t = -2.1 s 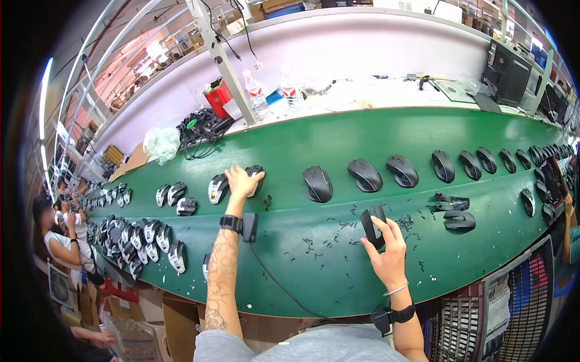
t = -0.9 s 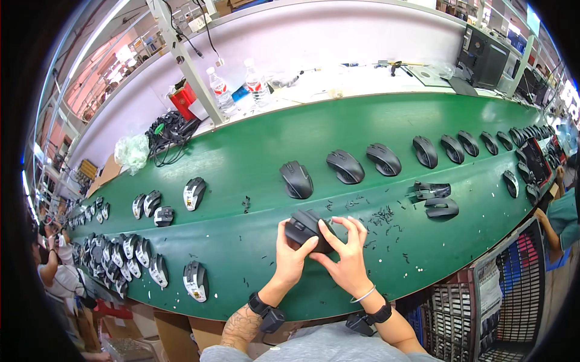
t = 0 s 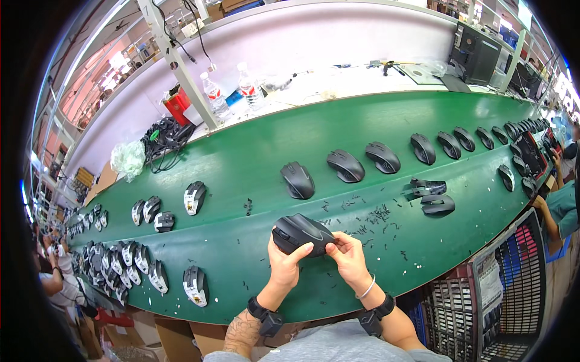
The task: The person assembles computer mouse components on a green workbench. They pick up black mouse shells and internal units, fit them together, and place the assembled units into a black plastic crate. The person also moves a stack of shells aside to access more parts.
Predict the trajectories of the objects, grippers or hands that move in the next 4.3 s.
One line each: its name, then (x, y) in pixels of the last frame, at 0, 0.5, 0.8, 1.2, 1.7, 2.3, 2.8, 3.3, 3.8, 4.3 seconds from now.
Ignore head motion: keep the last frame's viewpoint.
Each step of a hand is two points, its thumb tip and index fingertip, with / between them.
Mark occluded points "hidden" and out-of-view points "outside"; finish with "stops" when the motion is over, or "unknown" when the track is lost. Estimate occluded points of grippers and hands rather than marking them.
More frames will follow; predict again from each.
black and silver mouse body: (303, 237) (299, 234) (280, 227) (281, 217) (285, 193) (277, 183) stops
black mouse top shell: (305, 233) (302, 229) (281, 222) (282, 213) (288, 190) (276, 181) stops
black and silver mouse body: (195, 197) (195, 197) (195, 197) (195, 197) (195, 197) (195, 197) (195, 197) (220, 196) (282, 196) (293, 222)
black mouse top shell: (438, 205) (438, 205) (438, 205) (438, 205) (431, 204) (375, 210) (326, 216) (334, 208) (328, 212) (309, 219)
left hand: (311, 245)/(295, 225) (269, 221)/(294, 223) (273, 222)/(306, 232) (299, 226)/(309, 237) (277, 202)/(284, 208) (333, 213)/(331, 207) (243, 185)/(235, 187) (229, 188)/(220, 188) (273, 182)/(280, 185) (283, 215)/(284, 211)
right hand: (324, 245)/(321, 238) (328, 231)/(322, 224) (322, 214)/(312, 225) (317, 210)/(310, 220) (441, 219)/(432, 193) (369, 230)/(376, 194) (327, 230)/(327, 205) (333, 225)/(335, 202) (327, 230)/(327, 202) (313, 241)/(323, 211)

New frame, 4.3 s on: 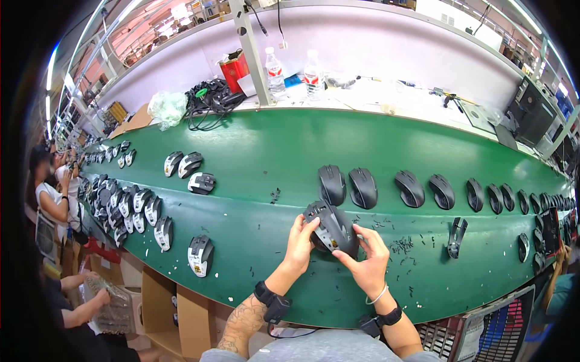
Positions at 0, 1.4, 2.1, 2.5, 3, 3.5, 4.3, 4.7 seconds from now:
black and silver mouse body: (325, 229) (324, 234) (336, 231) (336, 229) (317, 191) (318, 190) (336, 186) (336, 186)
black mouse top shell: (342, 230) (327, 230) (337, 226) (337, 224) (318, 189) (319, 188) (336, 186) (336, 186)
black mouse top shell: (456, 238) (456, 238) (456, 238) (456, 238) (456, 238) (456, 235) (344, 244) (334, 242)
left hand: (314, 216)/(315, 212) (325, 237)/(316, 220) (312, 224)/(331, 244) (336, 241)/(337, 252) (306, 193)/(301, 199) (322, 200)/(307, 180) (331, 220)/(338, 228) (321, 234)/(331, 235)
right hand: (336, 252)/(356, 226) (351, 238)/(348, 249) (364, 232)/(348, 239) (364, 231)/(347, 238) (449, 231)/(452, 219) (443, 251)/(463, 236) (365, 247)/(377, 221) (334, 260)/(339, 225)

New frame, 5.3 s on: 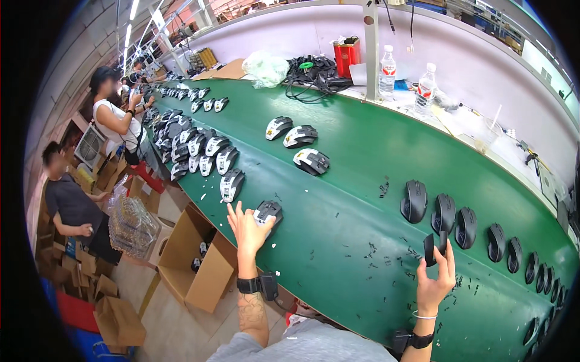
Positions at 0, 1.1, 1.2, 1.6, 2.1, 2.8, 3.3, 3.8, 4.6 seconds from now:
black and silver mouse body: (267, 215) (390, 245) (391, 246) (394, 251) (386, 248) (395, 249) (394, 242) (385, 178) (385, 178)
black mouse top shell: (435, 248) (404, 247) (405, 248) (400, 250) (392, 245) (400, 245) (398, 239) (386, 177) (386, 177)
left hand: (271, 222)/(245, 206) (380, 237)/(387, 231) (380, 239)/(387, 232) (398, 259)/(387, 235) (391, 257)/(378, 228) (371, 221)/(390, 246) (401, 260)/(397, 271) (365, 148)/(364, 150) (413, 350)/(436, 337)
right hand: (427, 263)/(439, 247) (389, 271)/(414, 249) (390, 271)/(414, 249) (390, 270)/(410, 245) (409, 259)/(405, 263) (427, 252)/(408, 257) (422, 251)/(403, 259) (457, 348)/(457, 339) outside

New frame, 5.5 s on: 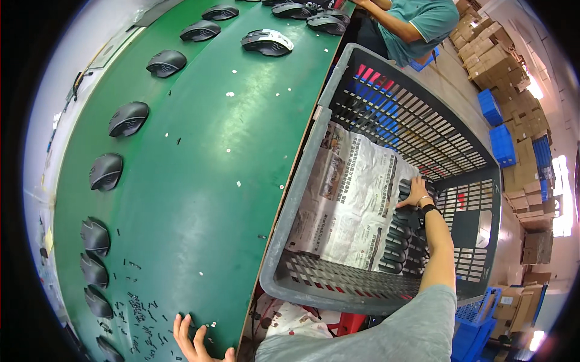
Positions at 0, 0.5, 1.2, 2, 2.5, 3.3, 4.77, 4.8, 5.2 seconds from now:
stack of black mouse shells: (405, 193) (405, 205) (398, 226) (391, 247) (398, 248) (387, 259) (172, 274) (173, 272) (174, 251)
stack of black mouse shells: (425, 203) (425, 203) (425, 203) (425, 203) (425, 203) (425, 203) (433, 195) (430, 193) (425, 193)
left hand: (230, 345)/(204, 326) (229, 344)/(203, 325) (228, 345)/(199, 327) (225, 340)/(202, 323) (225, 341)/(202, 324) (222, 343)/(198, 329) (212, 304)/(180, 287) (211, 305)/(179, 289) (218, 303)/(180, 281)
right hand: (398, 208)/(413, 177) (402, 219)/(411, 198) (394, 242)/(405, 220) (395, 265)/(400, 234) (401, 264)/(403, 238) (393, 272)/(390, 264) (434, 195)/(439, 183) (430, 196)/(436, 182) (420, 201)/(433, 178)

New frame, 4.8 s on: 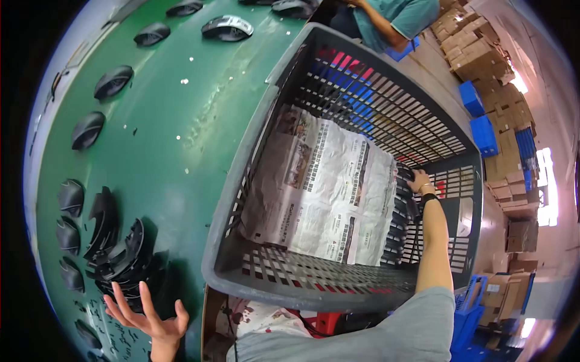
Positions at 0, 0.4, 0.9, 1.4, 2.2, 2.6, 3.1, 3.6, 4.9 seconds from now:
stack of black mouse shells: (407, 180) (405, 182) (399, 205) (397, 210) (395, 222) (398, 233) (393, 243) (392, 252) (374, 148)
left hand: (171, 299)/(137, 281) (178, 297)/(137, 272) (176, 295)/(140, 270) (173, 292)/(144, 268) (170, 289)/(148, 265) (169, 289)/(147, 265) (168, 287)/(146, 264) (167, 288)/(146, 264) (188, 277)/(160, 250)
right hand: (407, 184)/(413, 170) (398, 189)/(411, 166) (392, 208)/(411, 189) (397, 223)/(409, 194) (388, 230)/(402, 209) (401, 245)/(404, 216) (393, 259)/(402, 231) (397, 264)/(399, 242) (404, 240)/(340, 111)

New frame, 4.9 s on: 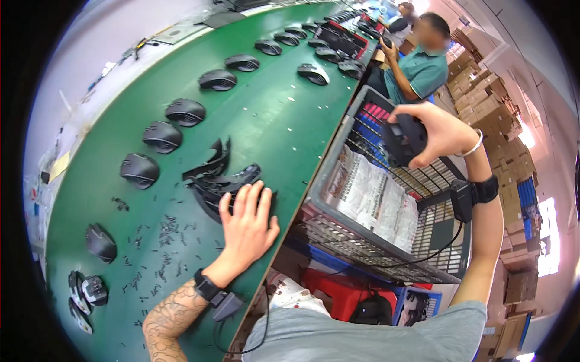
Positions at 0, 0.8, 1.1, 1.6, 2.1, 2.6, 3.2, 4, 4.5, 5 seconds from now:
stack of black mouse shells: (225, 188) (223, 187) (233, 183) (237, 178) stops
stack of black mouse shells: (404, 140) (260, 151) stops
newspaper sheet: (372, 199) (372, 199) (372, 199) (370, 202) (436, 217) (384, 204) (382, 213) (488, 226) (456, 278) (450, 280)
left hand: (272, 219)/(265, 190) (268, 221)/(254, 183) (268, 226)/(259, 188) (262, 226)/(249, 189) (259, 218)/(250, 181) (256, 220)/(248, 184) unknown
right hand: (416, 166)/(396, 126) (354, 153)/(355, 140) (366, 223)/(373, 227) (367, 226)/(371, 229) (451, 209)/(454, 214) (386, 235)/(383, 231) (379, 239)/(386, 243) (492, 244)/(490, 247) (425, 281)/(425, 283) (402, 271)/(407, 271)

